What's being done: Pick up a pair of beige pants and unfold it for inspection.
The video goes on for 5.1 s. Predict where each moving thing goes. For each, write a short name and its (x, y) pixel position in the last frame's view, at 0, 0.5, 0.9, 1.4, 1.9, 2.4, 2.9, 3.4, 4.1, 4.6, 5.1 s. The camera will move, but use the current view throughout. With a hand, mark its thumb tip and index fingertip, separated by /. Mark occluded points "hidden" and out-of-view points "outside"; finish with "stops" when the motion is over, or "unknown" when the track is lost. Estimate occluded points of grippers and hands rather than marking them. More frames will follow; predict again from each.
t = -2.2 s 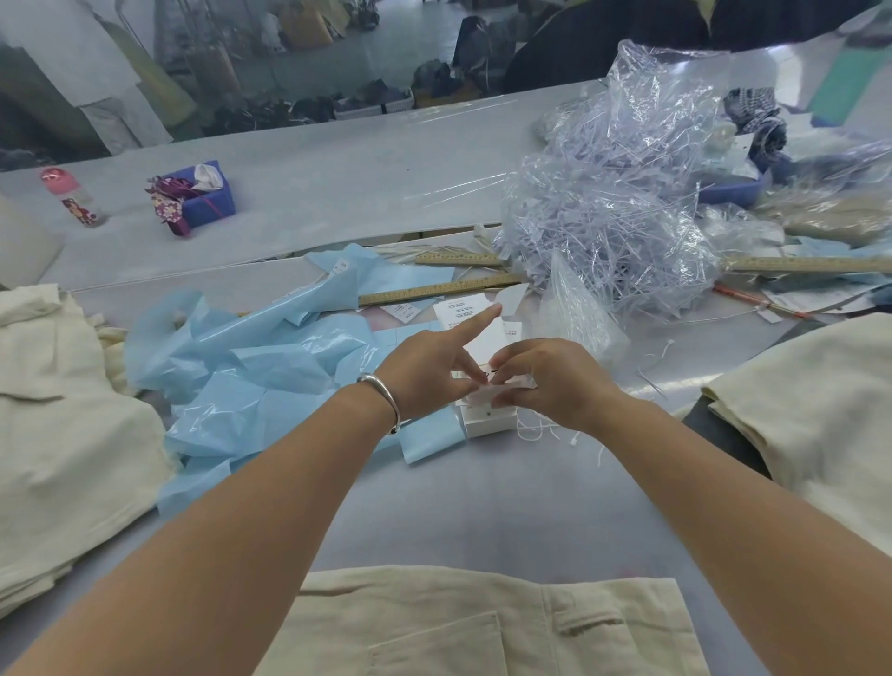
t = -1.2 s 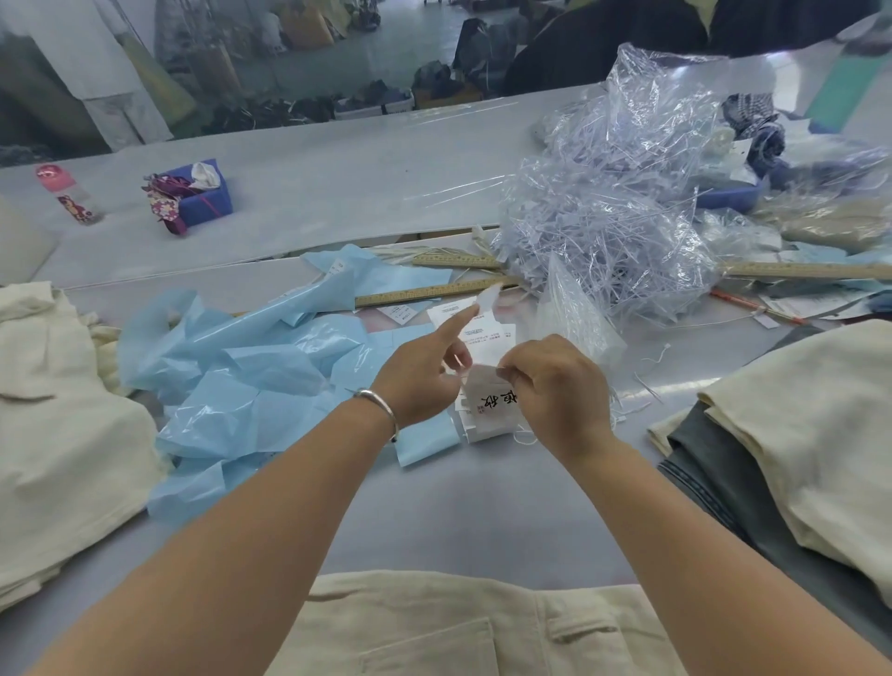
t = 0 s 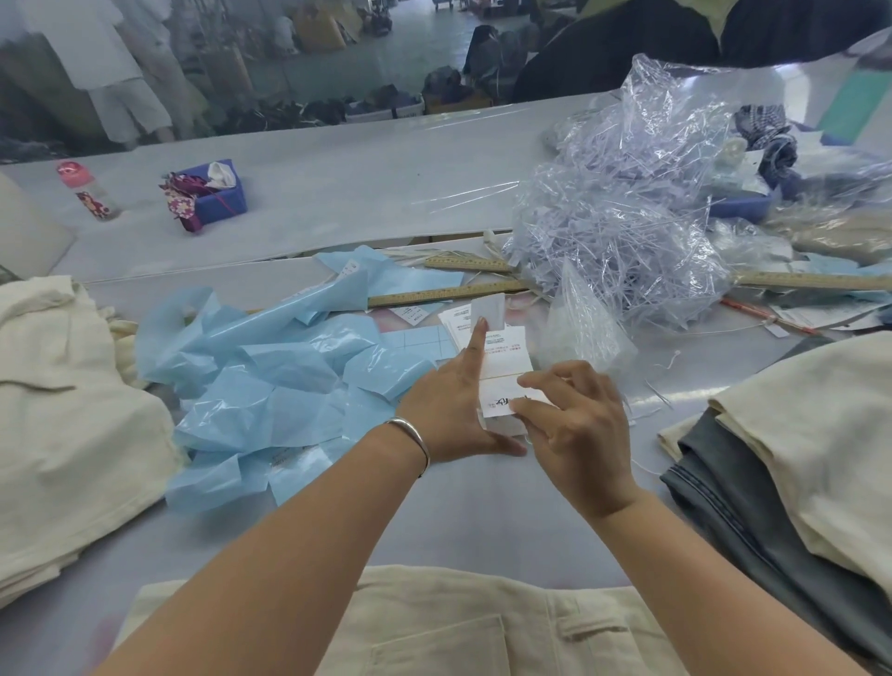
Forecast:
white hang tag: (507, 387) (550, 428) (565, 486) outside outside outside outside outside outside outside outside
small white size sticker: (486, 314) (487, 312) (486, 324) (487, 383) (489, 465) (491, 591) (458, 635) (563, 643) (548, 638) outside outside
left hand: (527, 447)/(484, 314) (525, 426)/(481, 312) (524, 443)/(484, 332) (612, 630)/(549, 463) (572, 656)/(484, 524) outside/(490, 583) outside/(482, 634) outside/(540, 593) outside/(532, 599) outside outside
right hand: (534, 404)/(525, 407) (589, 432)/(581, 435) (617, 533)/(612, 534) (725, 674)/outside (714, 642)/(681, 642) outside outside outside outside outside/(648, 666) outside

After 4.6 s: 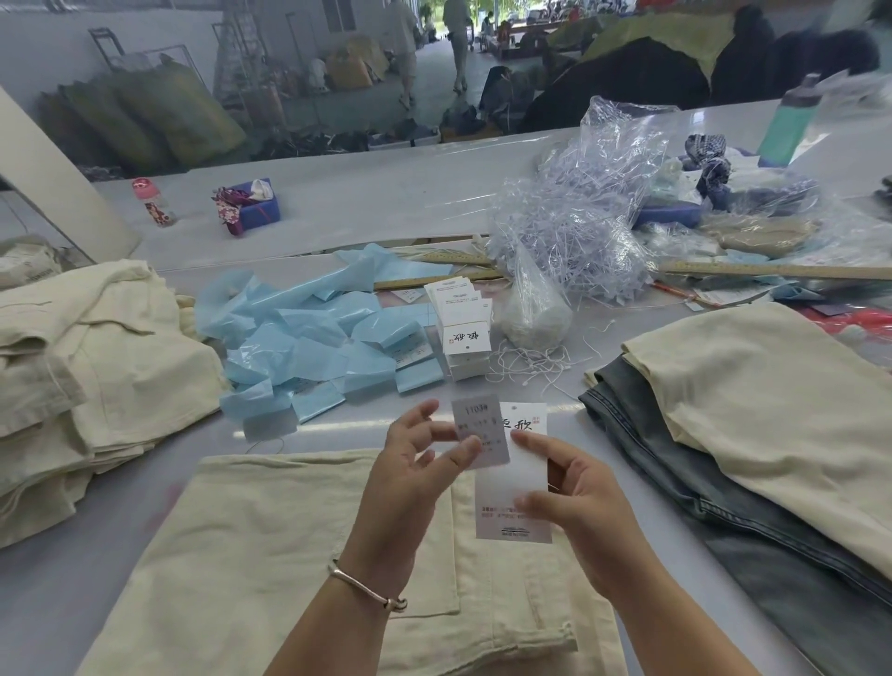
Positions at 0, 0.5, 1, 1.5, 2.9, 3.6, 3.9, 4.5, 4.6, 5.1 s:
white hang tag: (513, 473) (497, 469) (498, 462) (484, 460) (457, 450) (451, 413) (444, 422) (422, 440) (414, 444) (452, 511)
small white size sticker: (479, 431) (493, 460) (493, 453) (493, 441) (461, 458) (458, 428) (451, 434) (453, 467) (453, 473) (456, 515)
white tag string: hidden hidden hidden hidden hidden (520, 361) (508, 360) (454, 449) (455, 455) (429, 475)
left hand: (475, 445)/(474, 435) (510, 482)/(486, 459) (519, 488)/(483, 455) (506, 471)/(424, 375) (454, 439)/(454, 449) (446, 421)/(440, 406) (439, 429)/(432, 416) (425, 432)/(442, 428) (416, 430)/(427, 432) (451, 487)/(478, 490)
right hand: (515, 504)/(508, 436) (500, 508)/(482, 437) (494, 499)/(488, 427) (494, 497)/(480, 423) (538, 428)/(527, 417) (531, 377)/(528, 377) (519, 354)/(518, 355) (498, 424)/(482, 449) (485, 459)/(482, 468) (457, 483)/(451, 478)

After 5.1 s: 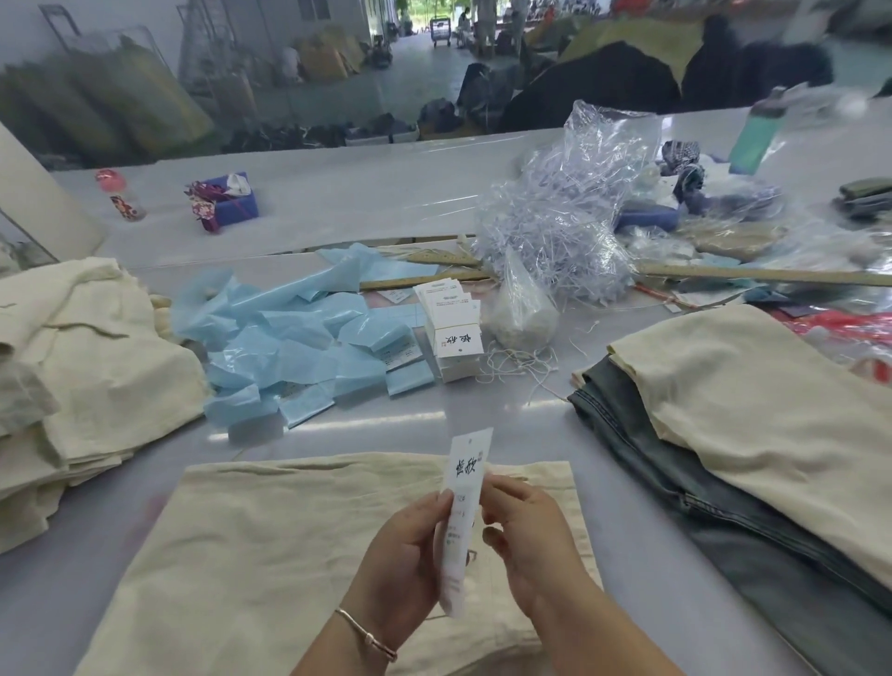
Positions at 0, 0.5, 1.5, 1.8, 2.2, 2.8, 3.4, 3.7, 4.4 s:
white hang tag: (461, 521) (397, 553) (405, 540) (429, 547) (540, 508) (605, 501) (602, 520) stops
small white size sticker: (460, 523) (372, 563) hidden hidden hidden hidden hidden hidden hidden
white tag string: (432, 483) (405, 506) (388, 490) (432, 469) (596, 460) (504, 469) (499, 461) (488, 464) (538, 497)
left hand: (454, 495)/(481, 497) (385, 539)/(391, 471) (384, 495)/(376, 478) (433, 474)/(423, 459) (473, 482)/(478, 482) (497, 463)/(494, 470) (490, 463)/(492, 462) (483, 444)/(489, 452) (528, 486)/(528, 496)
right hand: (459, 490)/(453, 486) (415, 491)/(407, 520) (395, 499)/(382, 494) (434, 483)/(434, 457) (616, 429)/(615, 432) (506, 474)/(506, 479) (498, 473)/(497, 484) (495, 514)/(488, 480) (552, 518)/(544, 525)

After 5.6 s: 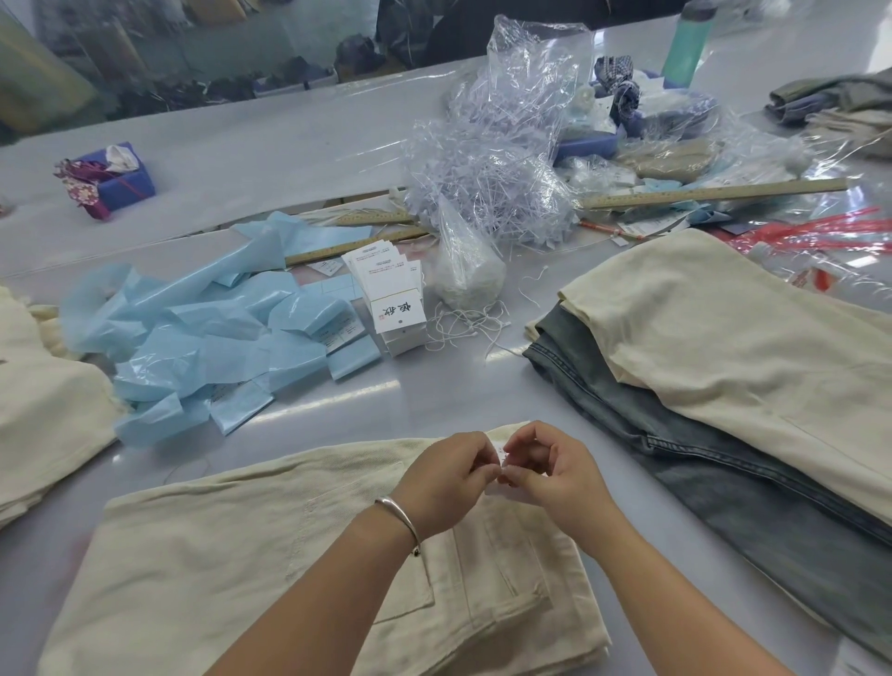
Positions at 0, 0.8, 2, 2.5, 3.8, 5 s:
white hang tag: (570, 467) (570, 467) outside hidden hidden hidden
beige pants: (334, 557) (334, 557) (693, 485) (767, 361) hidden hidden
left hand: (498, 461)/(496, 467) (253, 530)/(249, 508) (511, 372)/(470, 386) (678, 230)/(643, 216) outside outside
right hand: (508, 471)/(508, 454) (371, 468)/(377, 432) outside outside outside outside

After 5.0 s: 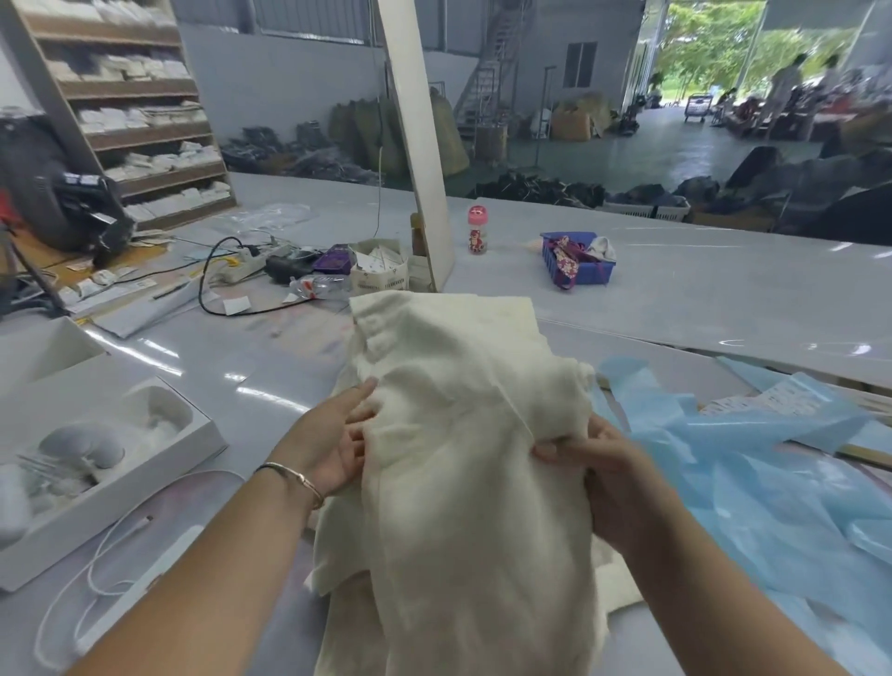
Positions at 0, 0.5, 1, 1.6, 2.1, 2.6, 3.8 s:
beige pants: (474, 481) (503, 553) (546, 663) hidden hidden hidden outside

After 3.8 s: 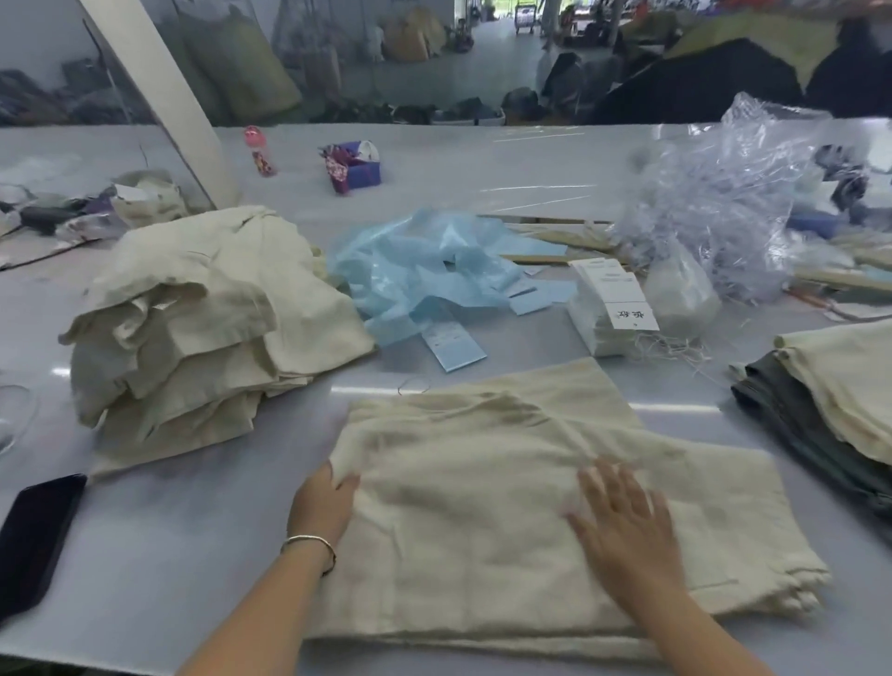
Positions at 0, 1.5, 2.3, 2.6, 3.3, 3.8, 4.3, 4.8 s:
beige pants: (537, 516) (456, 502) (455, 502) (457, 502) (452, 508) (451, 512) (508, 501) (508, 501)
left hand: (354, 478)/(337, 476) (603, 456)/(615, 472) (625, 439)/(630, 457) (626, 437)/(629, 452) (623, 439)/(617, 461) (635, 449)/(648, 466) (596, 476)/(601, 483) (405, 349)/(379, 303)
right hand: (571, 508)/(585, 463) (680, 495)/(662, 481) (734, 513)/(754, 510) (749, 508)/(757, 524) (782, 552)/(766, 510) (798, 549)/(788, 506) (678, 444)/(666, 407) (470, 381)/(470, 357)

